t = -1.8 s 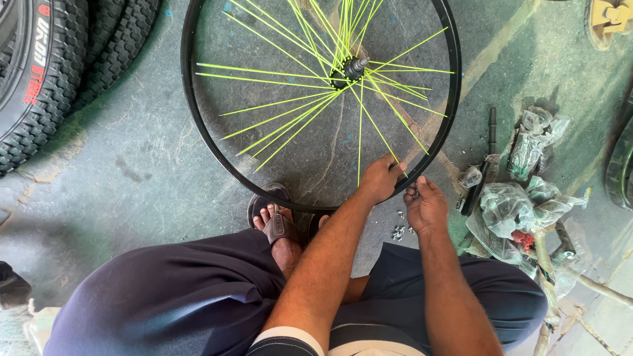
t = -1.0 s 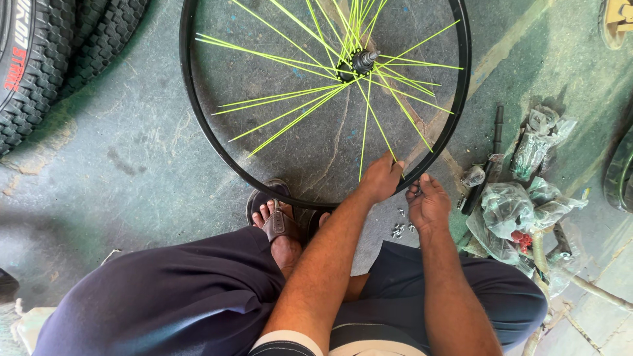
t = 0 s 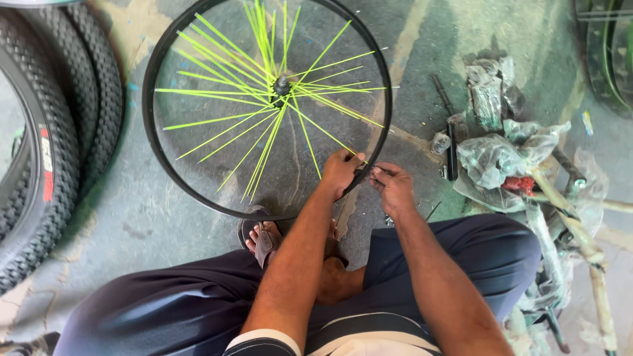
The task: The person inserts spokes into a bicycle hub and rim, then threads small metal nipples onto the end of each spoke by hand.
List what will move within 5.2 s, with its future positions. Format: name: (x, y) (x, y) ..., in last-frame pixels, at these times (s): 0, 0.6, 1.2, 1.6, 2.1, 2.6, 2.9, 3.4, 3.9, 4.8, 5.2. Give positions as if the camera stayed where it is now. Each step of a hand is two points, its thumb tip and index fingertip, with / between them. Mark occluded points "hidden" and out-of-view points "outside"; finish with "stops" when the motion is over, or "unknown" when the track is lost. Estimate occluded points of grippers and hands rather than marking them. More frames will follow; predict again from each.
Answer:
black bicycle wheel with neon green spokes: (267, 99) (270, 102) (270, 93) (269, 94) (270, 93) (273, 94) (267, 92) (265, 92) (266, 92) (264, 86) (268, 86)
handful of small metal spoke nipples: hidden hidden hidden (376, 174) (373, 176) (381, 168) (381, 165) (379, 162) (381, 161) hidden hidden
left hand: (363, 156)/(362, 161) (363, 154)/(361, 159) (360, 150)/(358, 155) (359, 147)/(358, 153) (359, 146)/(359, 152) (341, 167)/(341, 167) (348, 167)/(344, 164) (347, 160)/(344, 160) (351, 159)/(348, 164) (355, 150)/(356, 158) (356, 150)/(356, 160)
right hand: (376, 169)/(376, 165) (380, 161)/(369, 173) (379, 152)/(373, 169) (378, 156)/(372, 165) (381, 155)/(370, 165) (382, 146)/(381, 155) (381, 148)/(380, 152) (381, 143)/(379, 146) (382, 142)/(380, 143) (371, 171)/(370, 168) (368, 171)/(367, 166)

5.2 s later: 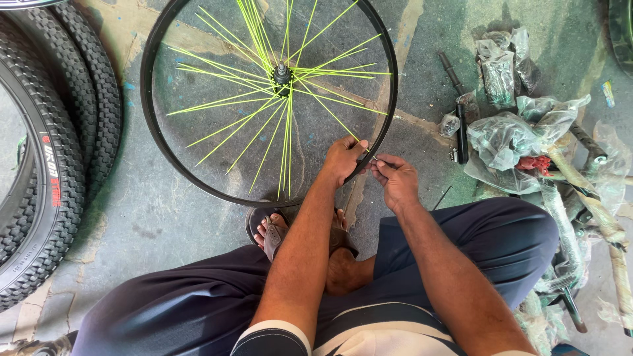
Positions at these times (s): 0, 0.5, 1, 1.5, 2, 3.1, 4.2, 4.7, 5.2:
black bicycle wheel with neon green spokes: (269, 81) (268, 81) (265, 81) (266, 88) (270, 92) (272, 85) (266, 94) (257, 110) (264, 113)
left hand: (365, 142)/(365, 151) (363, 141)/(364, 150) (361, 140)/(361, 151) (361, 143)/(360, 153) (359, 141)/(359, 149) (335, 117)/(315, 107) (297, 89)/(290, 64) (307, 126)/(304, 123) (236, 100)/(235, 96)
right hand: (379, 162)/(378, 157) (384, 153)/(374, 168) (381, 149)/(372, 167) (378, 151)/(372, 163) (378, 153)/(372, 164) (375, 144)/(367, 157) (365, 147)/(364, 153) (360, 142)/(360, 148) (366, 142)/(366, 151)

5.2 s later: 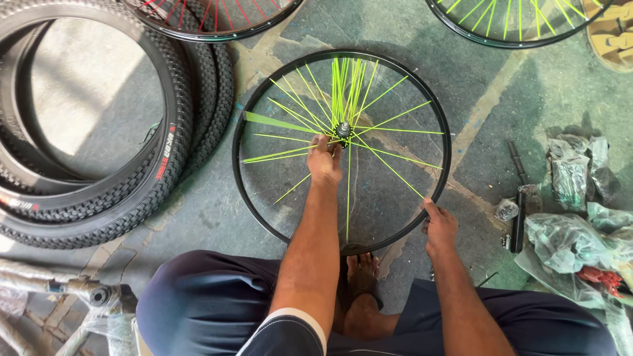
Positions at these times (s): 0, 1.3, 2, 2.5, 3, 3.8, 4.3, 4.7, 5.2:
handful of small metal spoke nipples: hidden (455, 220) (465, 238) (458, 240) hidden hidden hidden hidden hidden
left hand: (322, 137)/(323, 134) (411, 213)/(412, 219) (424, 205)/(423, 213) (427, 206)/(425, 215) (428, 207)/(425, 214) (429, 205)/(425, 212) (428, 204)/(422, 211) stops
right hand: (427, 200)/(424, 209) (455, 206)/(456, 204) (461, 217)/(463, 218) (453, 223)/(453, 219) (442, 225)/(442, 224) (440, 224)/(439, 224) (441, 216)/(434, 225) (446, 213)/(436, 230) (447, 209)/(438, 227)

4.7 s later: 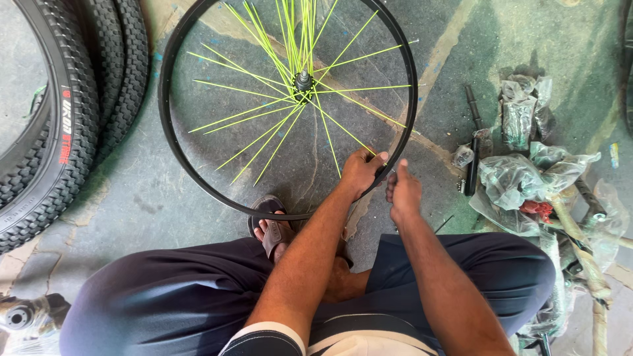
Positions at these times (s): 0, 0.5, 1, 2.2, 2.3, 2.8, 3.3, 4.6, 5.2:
handful of small metal spoke nipples: hidden hidden (398, 170) (404, 191) (404, 191) hidden hidden hidden hidden
left hand: (386, 153)/(381, 162) (386, 150)/(381, 160) (345, 132)/(326, 131) (385, 165)/(384, 165) (386, 166)/(384, 167) (387, 158)/(385, 165) (390, 159)/(389, 167) (387, 155)/(387, 161) (388, 154)/(386, 162)
right hand: (403, 162)/(393, 180) (404, 157)/(395, 176) (407, 146)/(395, 152) (403, 172)/(402, 173) (401, 173)/(400, 172) (400, 177)/(401, 176) (401, 180)/(401, 175) (402, 170)/(397, 173) (406, 164)/(394, 176)

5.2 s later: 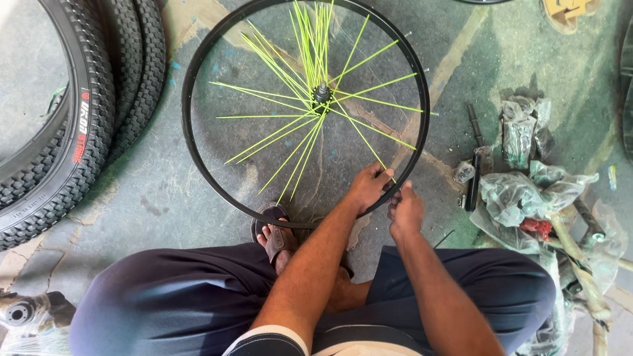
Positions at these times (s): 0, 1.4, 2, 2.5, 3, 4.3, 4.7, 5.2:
black bicycle wheel with neon green spokes: (306, 110) (314, 113) (289, 119) (282, 131) (298, 127) (286, 118) stops
thin black nipple driver tool: (444, 238) (444, 238) (444, 238) (444, 238) hidden (409, 191) stops
left hand: (392, 171)/(390, 179) (325, 118)/(317, 129) (271, 102)/(269, 97) (250, 166)/(246, 163) (363, 187)/(360, 192) (383, 172)/(380, 179) stops
right hand: (409, 182)/(397, 192) (401, 175)/(393, 182) (381, 176)/(380, 179) (377, 174)/(374, 176) (405, 167)/(400, 172) (397, 191)/(400, 186) stops

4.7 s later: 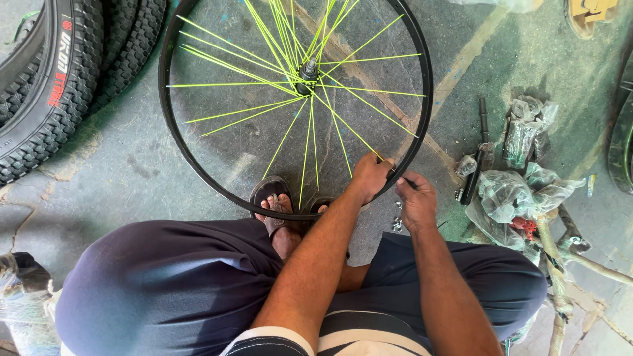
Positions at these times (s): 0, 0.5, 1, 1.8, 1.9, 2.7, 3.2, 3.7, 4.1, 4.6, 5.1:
black bicycle wheel with neon green spokes: (296, 86) (295, 84) (293, 81) (295, 86) (294, 87) (299, 88) (304, 78) (305, 71) stops
thin black nipple driver tool: (408, 182) (407, 180) (401, 179) (401, 182) (402, 180) (404, 184) (412, 169) (437, 228) (437, 228) hidden hidden
left hand: (391, 160)/(386, 166) (391, 159)/(388, 166) (387, 178)/(384, 168) (389, 170)/(384, 168) (390, 171)/(386, 167) (392, 170)/(388, 168) (369, 149)/(353, 144) (386, 161)/(384, 166) (392, 155)/(390, 156) (404, 148)/(401, 151) (402, 148)/(400, 152)
right hand: (398, 179)/(401, 174) (396, 178)/(400, 173) (390, 177)/(391, 171) (389, 181)/(393, 171) (390, 179)/(393, 170) (390, 182)/(395, 170) (400, 163)/(405, 155) (395, 203)/(396, 199) (397, 204)/(392, 198) (419, 171)/(422, 165) (409, 168)/(423, 164)

